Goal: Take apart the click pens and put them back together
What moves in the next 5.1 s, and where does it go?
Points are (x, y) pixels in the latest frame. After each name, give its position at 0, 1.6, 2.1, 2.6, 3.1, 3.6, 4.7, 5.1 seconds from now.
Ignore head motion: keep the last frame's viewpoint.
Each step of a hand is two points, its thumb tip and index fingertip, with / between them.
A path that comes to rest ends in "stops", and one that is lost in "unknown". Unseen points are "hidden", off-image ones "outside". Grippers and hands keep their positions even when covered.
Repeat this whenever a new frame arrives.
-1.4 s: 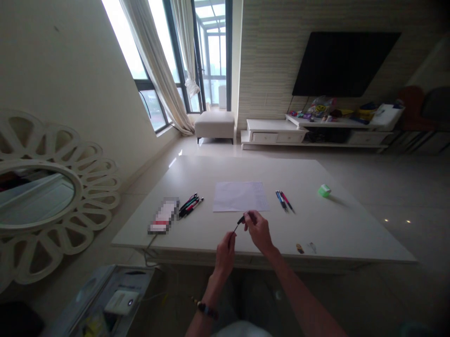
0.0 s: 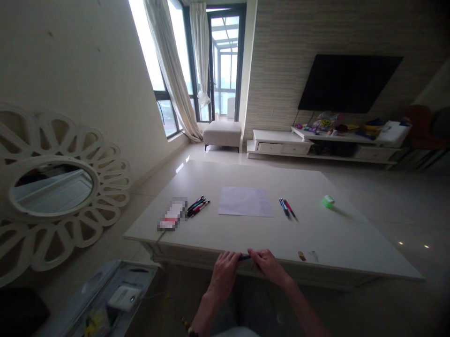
pink click pen: (243, 256) (244, 275) (245, 273) (245, 275) (246, 275) (240, 244) (275, 195) (275, 196)
black grip tip of pink pen: (247, 256) (247, 275) (248, 273) (245, 259) (242, 246) (240, 235) (270, 200) (270, 200)
left hand: (241, 262)/(244, 260) (242, 281)/(243, 278) (244, 281)/(245, 278) (245, 281)/(244, 280) (244, 280)/(245, 282) (243, 242)/(249, 253) (241, 220)/(243, 210) unknown
right hand: (250, 250)/(257, 270) (250, 270)/(255, 286) (252, 267)/(258, 285) unknown

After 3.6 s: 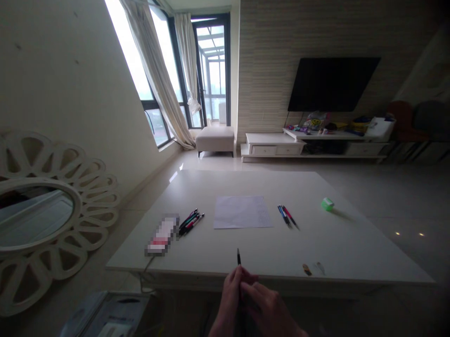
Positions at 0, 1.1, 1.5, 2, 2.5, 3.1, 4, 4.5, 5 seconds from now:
pink click pen: (240, 268) (272, 202) (273, 202) (267, 201) (271, 206) (270, 206) (295, 210) (293, 214) (293, 214)
black grip tip of pink pen: (238, 256) (268, 210) (269, 210) (260, 201) (263, 209) (263, 210) (285, 217) (299, 222) (299, 222)
white click pen: (193, 224) (193, 224) (193, 224) (193, 224) (193, 224) (193, 224) (193, 224) (194, 226) (206, 219)
black grip tip of white pen: (185, 232) (185, 232) (185, 232) (185, 232) (185, 232) (185, 232) (185, 232) (186, 234) (206, 230)
left hand: (242, 266)/(250, 277) (239, 235)/(241, 223) unknown
right hand: (250, 304)/(241, 289) (281, 194)/(276, 199) (275, 196)/(270, 198) (265, 201)/(262, 204) (265, 209)/(262, 211) (265, 210)/(264, 213) (298, 207)/(298, 204) (312, 235)/(311, 234) (290, 239)/(288, 239)

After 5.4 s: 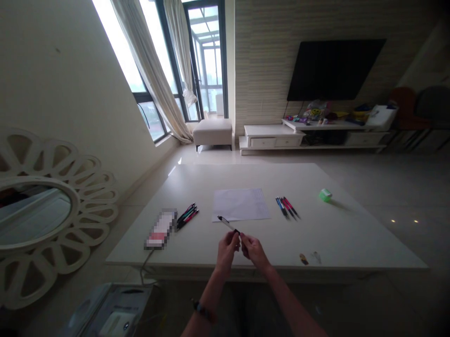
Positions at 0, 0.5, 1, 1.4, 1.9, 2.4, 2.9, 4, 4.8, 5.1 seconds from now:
white click pen: (227, 224) (235, 239) (239, 240) (239, 238) (242, 238) (243, 243) (245, 239) (238, 236) stops
black grip tip of white pen: (237, 232) (242, 237) (245, 235) (248, 232) (251, 232) (252, 233) (256, 233) (246, 234) stops
left hand: (238, 234)/(239, 235) (235, 244)/(237, 240) (239, 242)/(240, 244) (238, 242)/(240, 240) (242, 237)/(242, 247) (245, 240)/(244, 253) (245, 245)/(246, 245) (238, 238)/(239, 238) stops

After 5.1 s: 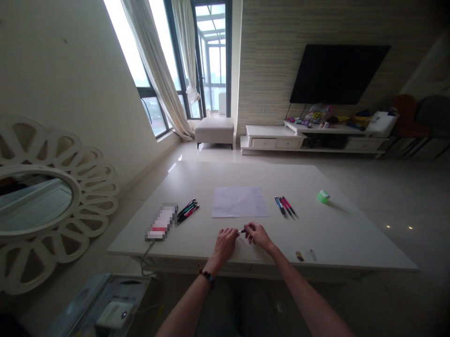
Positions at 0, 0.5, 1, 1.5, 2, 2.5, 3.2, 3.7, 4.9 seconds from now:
white click pen: (238, 232) (235, 231) (234, 231) (232, 228) (232, 228) (235, 229) (237, 229) (231, 226) (232, 225)
black grip tip of white pen: (245, 230) (243, 225) (243, 223) (248, 209) (253, 223) (243, 224) stops
thin ink refill: hidden hidden (238, 227) (237, 220) (234, 219) (239, 221) (240, 222) (254, 227) (254, 227)
left hand: (237, 235)/(239, 235) (236, 234)/(239, 231) (234, 232)/(237, 229) (235, 227)/(239, 226) (234, 227)/(237, 227) (236, 229)/(239, 230) (239, 231)/(242, 232) (234, 222)/(235, 224) (231, 226)/(229, 222)
right hand: (243, 227)/(245, 229) (243, 223)/(247, 216) (243, 220)/(244, 217) (250, 206)/(253, 198) (252, 226)/(253, 218) (247, 211)/(244, 214) (241, 222)/(240, 223) (259, 224)/(258, 227) (295, 230)/(293, 234)

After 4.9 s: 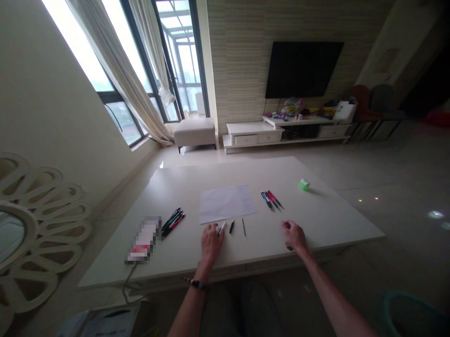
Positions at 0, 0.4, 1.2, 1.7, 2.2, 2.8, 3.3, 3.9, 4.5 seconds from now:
white click pen: (221, 229) (218, 231) (231, 231) (229, 232) (226, 238) (217, 232) (214, 231) (221, 231) (222, 232)
black grip tip of white pen: (231, 227) (231, 227) (231, 227) (231, 227) (231, 227) (231, 227) (218, 223) (217, 221) (219, 225)
thin ink refill: (244, 227) (244, 225) (241, 215) (236, 227) (229, 230) (217, 222) (212, 222) hidden hidden
left hand: (220, 230)/(218, 227) (217, 232)/(219, 232) (230, 237)/(233, 237) (231, 239)/(234, 240) (227, 241)/(232, 239) (220, 229)/(223, 231) (215, 230)/(219, 234) (222, 232)/(226, 236) (223, 232)/(227, 235)
right hand: (282, 223)/(282, 226) (245, 230)/(246, 229) (239, 216)/(238, 220) (233, 227)/(233, 230) (227, 236)/(228, 238) (232, 228)/(233, 222) (224, 227)/(223, 225) (226, 212)/(226, 212) (224, 224)/(223, 218)

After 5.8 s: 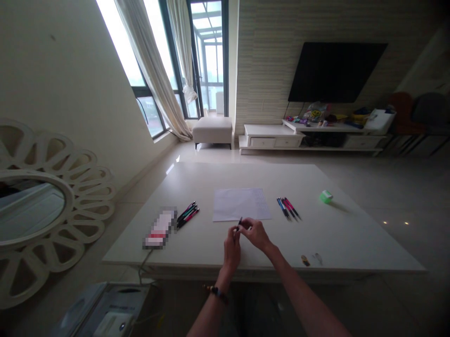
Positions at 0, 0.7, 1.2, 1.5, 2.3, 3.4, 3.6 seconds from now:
white click pen: (236, 234) (242, 237) (246, 235) (247, 235) (247, 237) (247, 237) (234, 234)
black grip tip of white pen: (240, 223) (247, 235) (251, 233) (253, 234) (252, 236) (251, 236) (229, 224)
left hand: (238, 232)/(239, 229) (246, 238)/(247, 237) (246, 239)/(247, 237) (247, 240)/(248, 237) (248, 241)/(249, 238) (247, 239)/(248, 237) (236, 228)/(239, 229)
right hand: (241, 226)/(240, 227) (245, 231)/(249, 242) (250, 228)/(253, 236) (251, 229)/(256, 239) (254, 231)/(258, 240) (254, 231)/(255, 241) (257, 241)/(256, 231)

